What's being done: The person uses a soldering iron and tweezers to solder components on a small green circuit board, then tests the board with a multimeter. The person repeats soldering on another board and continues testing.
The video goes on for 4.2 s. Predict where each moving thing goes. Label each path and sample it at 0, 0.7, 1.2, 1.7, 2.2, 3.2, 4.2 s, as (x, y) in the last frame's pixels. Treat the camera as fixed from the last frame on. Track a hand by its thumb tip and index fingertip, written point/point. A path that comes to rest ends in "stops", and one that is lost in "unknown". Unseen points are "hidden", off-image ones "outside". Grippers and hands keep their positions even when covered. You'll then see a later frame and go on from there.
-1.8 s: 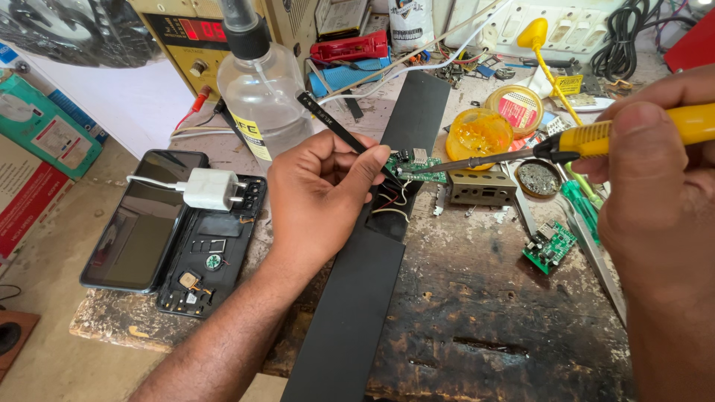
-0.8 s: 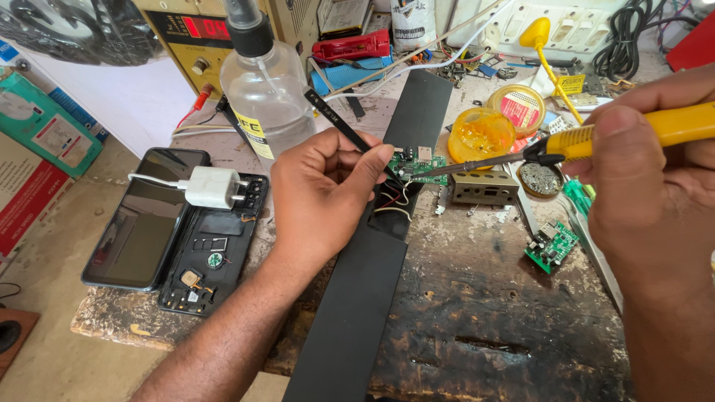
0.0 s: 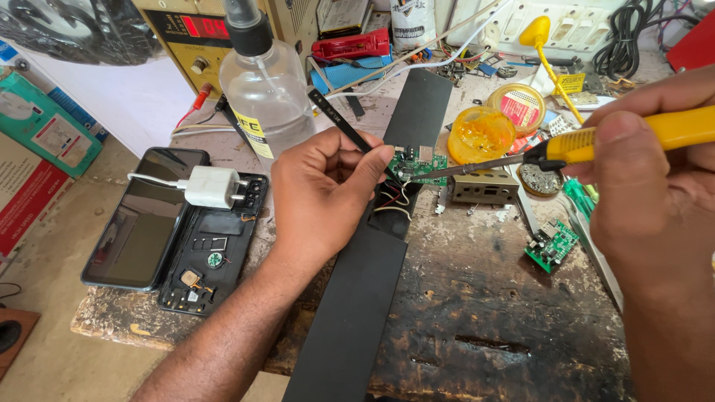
yellow soldering iron: (579, 145) (575, 148) (578, 148) (573, 151) (573, 151) (655, 113) (594, 135)
right hand: (624, 123)/(618, 119) (613, 123)/(611, 121) (613, 129)/(614, 124) (607, 126)/(606, 125) (607, 126)/(606, 126) (675, 88)/(683, 90) (635, 119)/(636, 119)

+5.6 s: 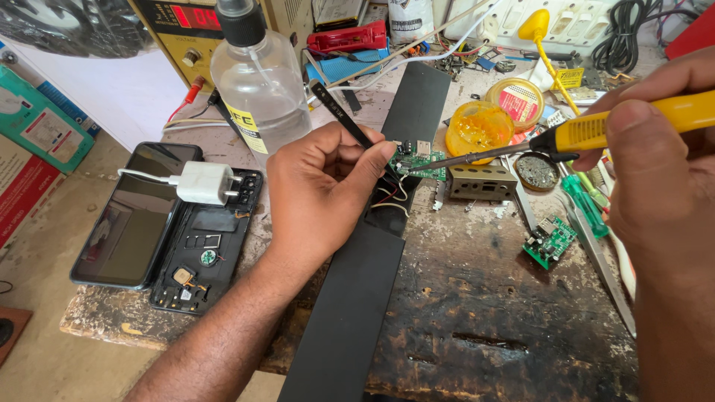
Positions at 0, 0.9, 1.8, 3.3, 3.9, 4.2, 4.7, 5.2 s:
yellow soldering iron: (588, 132) (580, 133) (576, 142) (597, 130) (487, 123) (477, 119) stops
right hand: (629, 118)/(632, 118) (621, 120)/(628, 120) (611, 131)/(622, 121) (644, 120)/(645, 118) (449, 172)/(469, 121) (426, 191)/(450, 132) (426, 182)/(459, 125) (421, 188)/(461, 123)

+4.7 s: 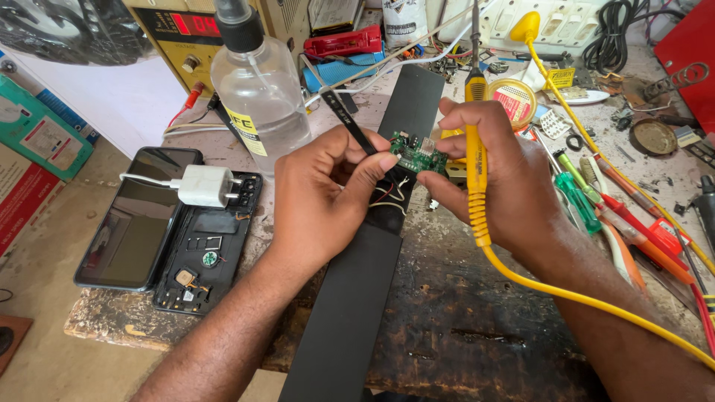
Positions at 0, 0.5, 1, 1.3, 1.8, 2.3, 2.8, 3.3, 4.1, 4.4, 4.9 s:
yellow soldering iron: (475, 118) (474, 119) (464, 120) (574, 104) (631, 89) (619, 88) (591, 98) (594, 97) (590, 100) (622, 89) (639, 130)
right hand: (422, 181)/(453, 125) (417, 188)/(455, 123) (416, 185)/(439, 118) (522, 145)/(536, 119) (672, 67)/(647, 91) (639, 64)/(640, 76) (604, 72)/(607, 90) (619, 74)/(622, 84) (606, 74)/(606, 89) (666, 78)/(643, 86) (690, 129)/(650, 133)

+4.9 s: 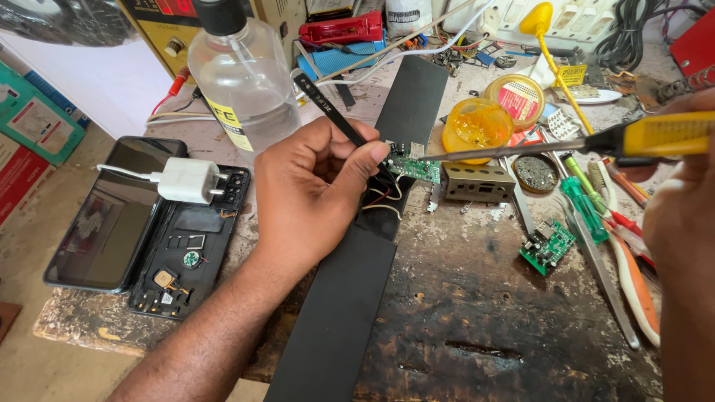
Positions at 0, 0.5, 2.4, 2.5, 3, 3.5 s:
yellow soldering iron: (654, 136) (614, 151) (589, 155) (589, 155) (590, 156) (600, 152)
right hand: (710, 137)/(665, 139) (678, 142)/(642, 150) (644, 140)/(623, 152) (646, 139)/(624, 152) (644, 143)/(626, 156) (664, 141)/(638, 151)

